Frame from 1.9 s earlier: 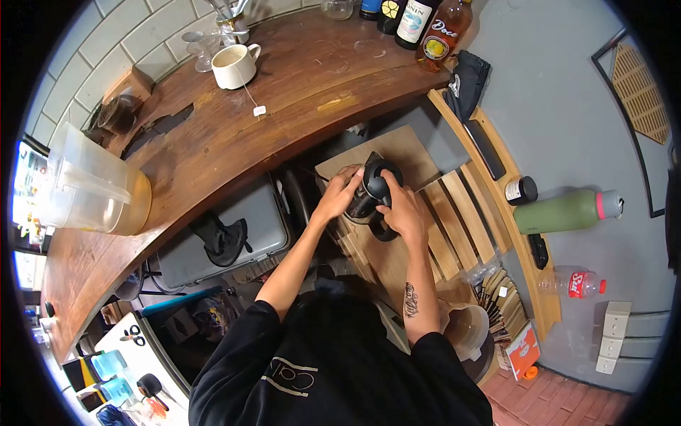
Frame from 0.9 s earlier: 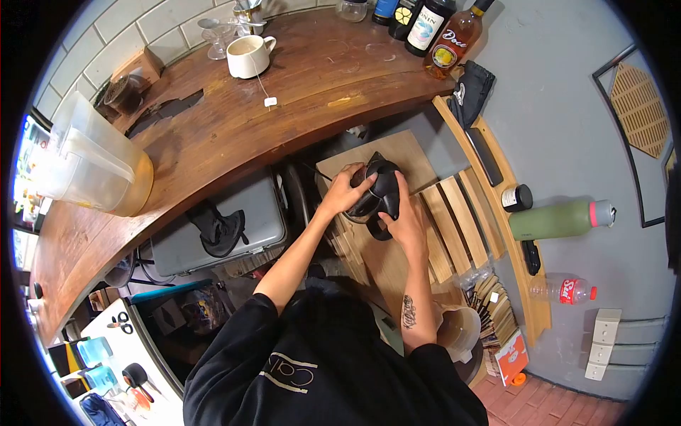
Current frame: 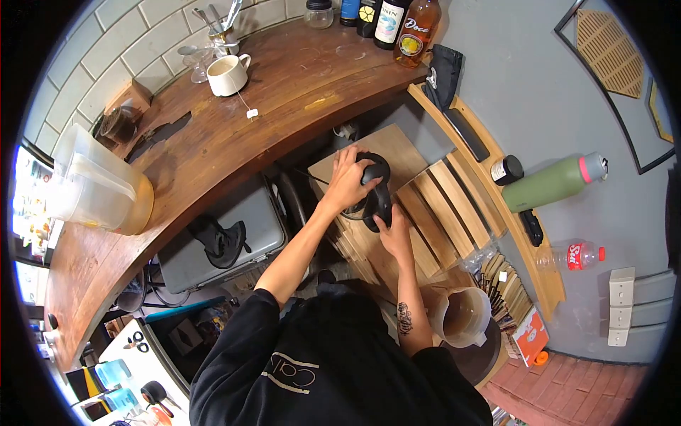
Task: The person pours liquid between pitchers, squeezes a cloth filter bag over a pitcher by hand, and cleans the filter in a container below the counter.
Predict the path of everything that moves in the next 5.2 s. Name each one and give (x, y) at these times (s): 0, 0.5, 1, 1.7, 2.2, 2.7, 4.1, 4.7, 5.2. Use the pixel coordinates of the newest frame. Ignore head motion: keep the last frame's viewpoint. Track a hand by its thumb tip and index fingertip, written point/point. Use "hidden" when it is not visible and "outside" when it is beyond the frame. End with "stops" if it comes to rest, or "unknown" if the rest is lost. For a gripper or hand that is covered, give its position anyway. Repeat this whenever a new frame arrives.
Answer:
black cloth: (220, 241) (220, 241) (220, 241) (260, 243) (380, 235) (380, 225) (326, 190) (264, 199) (237, 224)
left hand: (377, 178)/(372, 161) (375, 182)/(370, 160) (299, 204)/(293, 198) (265, 239)/(260, 238) (328, 226)/(332, 220) (340, 228)/(342, 219) (277, 232)/(280, 224) (240, 248)/(242, 241) (215, 270)/(211, 259)
right hand: (377, 214)/(387, 208) (389, 204)/(379, 208) (391, 214)/(395, 211) (291, 253)/(291, 231) (391, 195)/(397, 182) (384, 193)/(391, 183) (323, 188)/(323, 187) (266, 208)/(257, 189) (259, 249)/(253, 232)

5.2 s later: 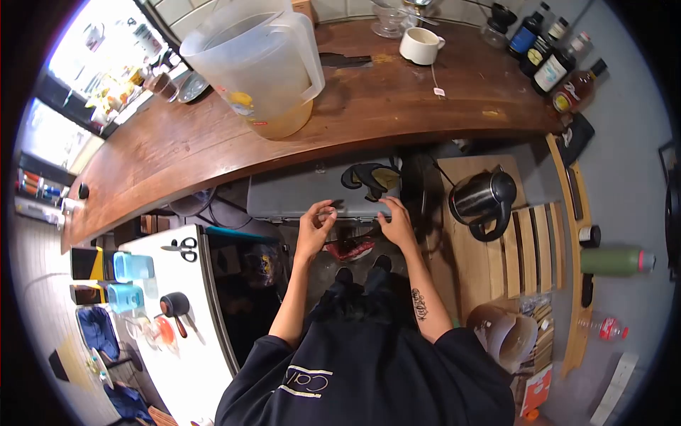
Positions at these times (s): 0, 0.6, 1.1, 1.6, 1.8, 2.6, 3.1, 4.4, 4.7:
large translucent plastic pitcher with cartoon print: (261, 72) (261, 72) (261, 72) (256, 72) (256, 79) (531, 389) (526, 399) (527, 392) (528, 393)
black cloth: (370, 179) (371, 176) (344, 172) stops
left hand: (335, 211)/(333, 199) (380, 195)/(388, 179) (342, 211)/(341, 199) (275, 233)/(277, 219) (270, 230)/(272, 216) (461, 319)/(470, 307) (495, 358)/(520, 313) stops
right hand: (381, 210)/(383, 193) (456, 298)/(457, 295) (398, 156)/(419, 122) (271, 22)/(291, 47) (257, 30)/(281, 59) outside/(544, 415) (536, 415)/(534, 414) (540, 392)/(539, 398) (539, 392)/(539, 396)

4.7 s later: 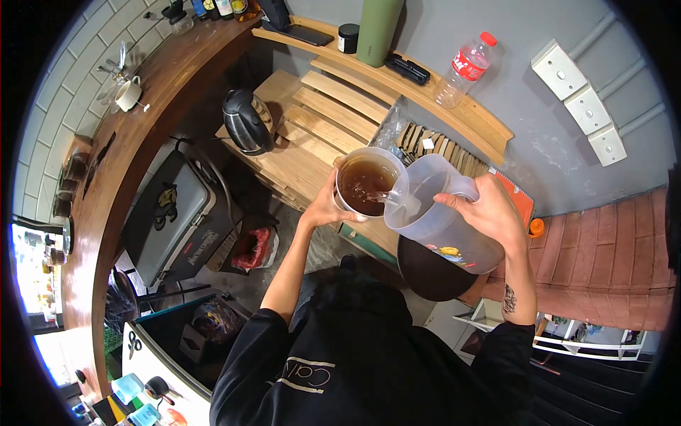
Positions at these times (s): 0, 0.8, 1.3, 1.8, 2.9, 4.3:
large translucent plastic pitcher with cartoon print: (442, 213) (442, 212) (442, 213) (442, 211) (448, 221) (210, 394)
right hand: (438, 198)/(463, 202) (433, 193)/(464, 200) (432, 194)/(470, 200) (431, 190)/(469, 199) (483, 234)/(487, 245) (219, 399)/(239, 389)

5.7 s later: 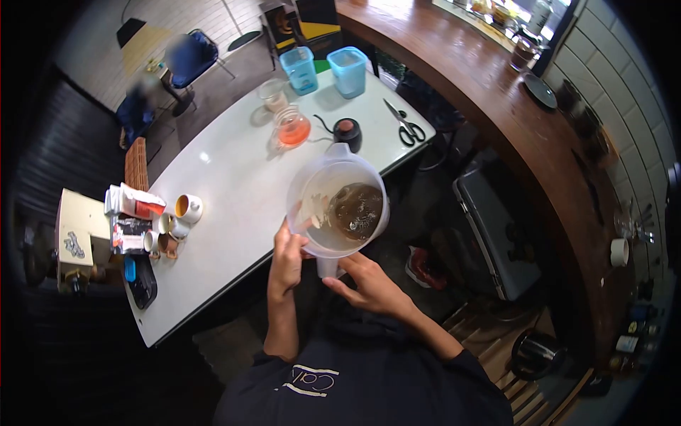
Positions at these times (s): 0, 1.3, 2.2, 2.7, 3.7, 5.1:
large translucent plastic pitcher with cartoon print: (340, 206) (267, 165) (261, 170) (230, 184) (221, 194) (241, 207)
black cloth: (522, 244) (522, 244) (511, 236) (292, 128) (224, 199) (262, 211)
left hand: (302, 231)/(302, 199) (218, 169)/(223, 160) (218, 180)/(222, 178) (197, 199)/(189, 192) (207, 222)/(192, 208) (230, 232)/(216, 214)
right hand: (328, 279)/(332, 261) (469, 258)/(469, 254) (516, 232)/(520, 223) (327, 84)/(318, 62) (240, 196)/(233, 193) (252, 203)/(246, 198)

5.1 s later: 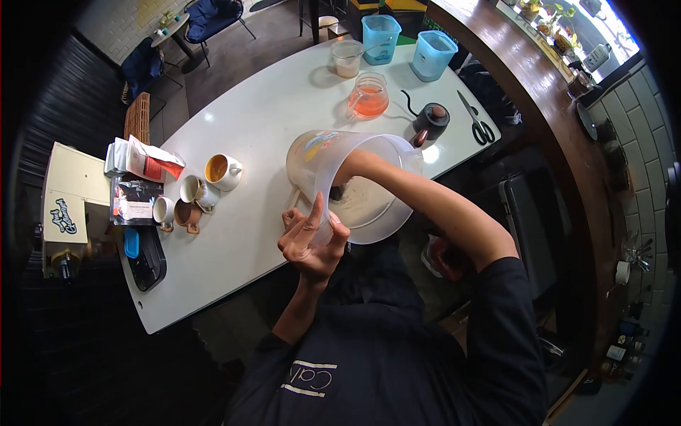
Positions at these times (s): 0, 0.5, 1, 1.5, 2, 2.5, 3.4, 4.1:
large translucent plastic pitcher with cartoon print: (356, 183) (355, 183) (357, 184) (370, 186) (366, 191) (367, 191) (385, 196) (383, 193)
black cloth: (337, 186) (339, 174) (339, 169) (337, 181) (331, 187) (331, 182) (347, 186) (344, 182)
left hand: (331, 214)/(319, 188) (328, 213)/(312, 185) (324, 212)/(311, 185) (336, 213)/(328, 185) (326, 220)/(316, 195) (321, 216)/(313, 191) (344, 215)/(343, 189) (341, 211)/(341, 185)
right hand: (333, 177)/(319, 169) (312, 176)/(299, 168) (316, 182)/(301, 163) (319, 176)/(307, 152) (309, 163)/(303, 150) (322, 181)/(306, 157) (329, 169)/(325, 149) (320, 160)/(316, 148)

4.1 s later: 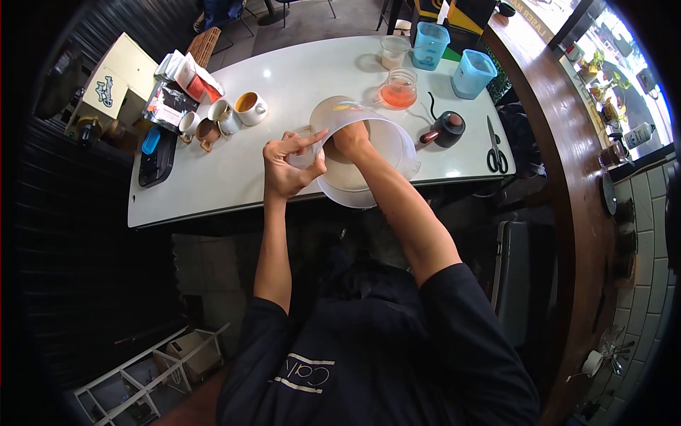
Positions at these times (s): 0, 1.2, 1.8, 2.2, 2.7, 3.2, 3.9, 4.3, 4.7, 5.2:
black cloth: (343, 147) (355, 154) (354, 141) (356, 144) (347, 138) (344, 147) (350, 148) (341, 145) (340, 146) (347, 141)
left hand: (320, 154)/(326, 130) (320, 147)/(326, 121) (329, 150)/(336, 125) (325, 154)/(333, 131) (326, 151)/(333, 125) (325, 149)/(334, 126) (320, 148)/(332, 125) (314, 143)/(325, 119) (315, 138)/(324, 115) (319, 134)/(327, 113)
right hand: (333, 126)/(335, 115) (349, 158)/(346, 144) (337, 133)/(337, 128) (333, 134)/(340, 119) (329, 132)/(330, 120) (333, 142)/(329, 127) (341, 132)/(345, 117) (338, 143)/(337, 130) (338, 151)/(340, 138) (350, 146)/(351, 142)

